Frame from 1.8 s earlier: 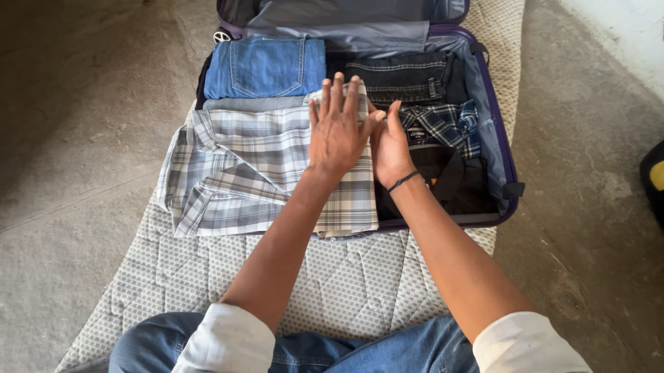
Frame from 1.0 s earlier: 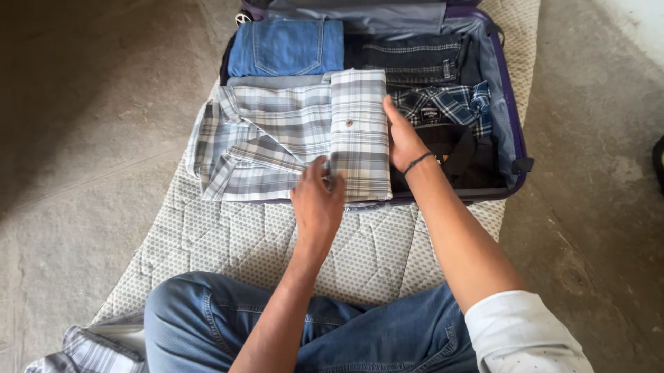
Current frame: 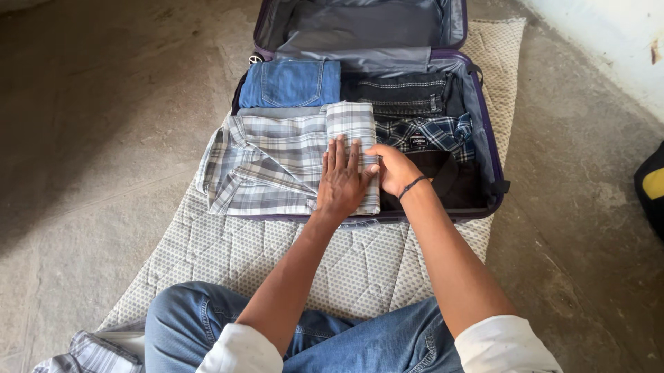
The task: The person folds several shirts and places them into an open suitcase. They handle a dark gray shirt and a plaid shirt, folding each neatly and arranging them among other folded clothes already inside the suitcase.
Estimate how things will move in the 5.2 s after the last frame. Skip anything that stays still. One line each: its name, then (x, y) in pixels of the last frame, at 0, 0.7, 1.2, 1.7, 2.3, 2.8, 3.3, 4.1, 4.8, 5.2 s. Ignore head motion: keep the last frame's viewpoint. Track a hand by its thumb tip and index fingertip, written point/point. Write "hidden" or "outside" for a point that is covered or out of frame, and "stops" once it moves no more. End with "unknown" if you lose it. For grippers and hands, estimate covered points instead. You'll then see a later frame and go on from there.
white and gray plaid shirt: (293, 162) (284, 163) (269, 160) (268, 164) (268, 160) (266, 159) (270, 160) (276, 159) (258, 148) (228, 151)
left hand: (376, 166)/(355, 139) (363, 151)/(333, 124) (276, 153)/(268, 128) (310, 158)/(301, 134) (329, 139)/(318, 118) (317, 126)/(311, 114) (308, 152)/(302, 128) (336, 210)/(316, 176) (266, 181)/(267, 188) (197, 192)/(213, 192)
right hand: (370, 149)/(367, 149) (390, 118)/(363, 142) (371, 124)/(354, 144) (316, 174)/(321, 176) (307, 189)/(323, 188) (308, 183)/(321, 183) (312, 174)/(315, 144) (334, 141)/(333, 143) (309, 148)/(309, 148) (276, 175)/(278, 169)

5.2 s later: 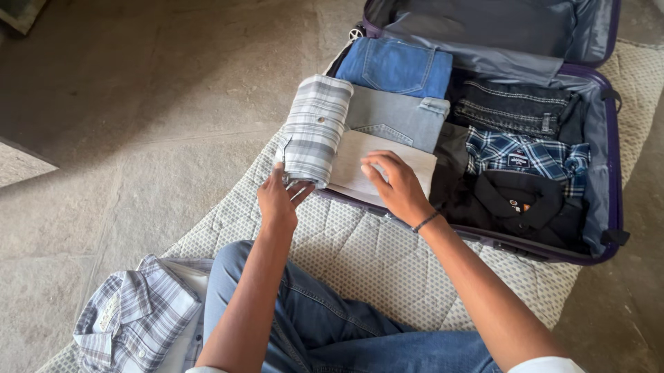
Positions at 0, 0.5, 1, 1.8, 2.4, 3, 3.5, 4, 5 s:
white and gray plaid shirt: (315, 131) (324, 127) (339, 131) (365, 272) (388, 296) (389, 240) (415, 199) (397, 170) (379, 149)
left hand: (279, 165)/(290, 167) (304, 119)/(289, 113) (321, 116)/(316, 114) (360, 229)/(389, 229) (334, 254)/(376, 246) (327, 201)/(370, 188) (382, 170)/(388, 144) (350, 155)/(345, 143) (386, 144)/(376, 120)
right hand: (365, 168)/(365, 162) (359, 139)/(356, 134) (364, 126)/(362, 132) (384, 280)/(392, 264) (425, 315)/(419, 306) (412, 286)/(429, 234) (454, 239)/(461, 188) (474, 199)/(474, 159) (423, 153)/(449, 123)

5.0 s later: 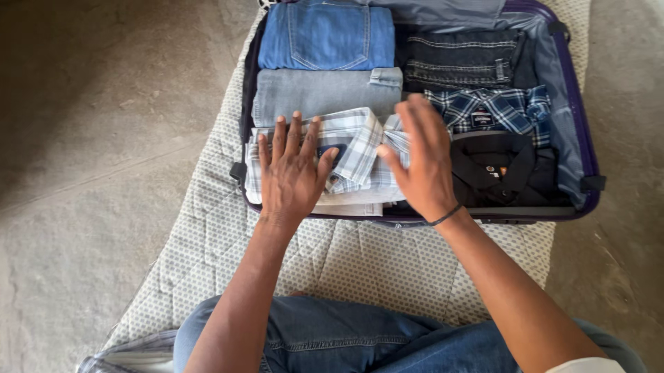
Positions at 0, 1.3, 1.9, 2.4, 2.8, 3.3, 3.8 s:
white and gray plaid shirt: (327, 155) (330, 163) (333, 155) (378, 142) (489, 89) (468, 124) (472, 127)
left hand: (336, 149)/(314, 118) (279, 171)/(263, 138) (282, 152)/(283, 129) (326, 142)/(327, 122) (436, 91)/(427, 61) (421, 118)/(413, 113) (425, 124)/(413, 119)
right hand: (379, 150)/(402, 110) (392, 164)/(388, 136) (404, 156)/(397, 134) (450, 135)/(442, 117) (553, 92)/(555, 74) (525, 125)/(539, 119) (525, 131)/(547, 110)

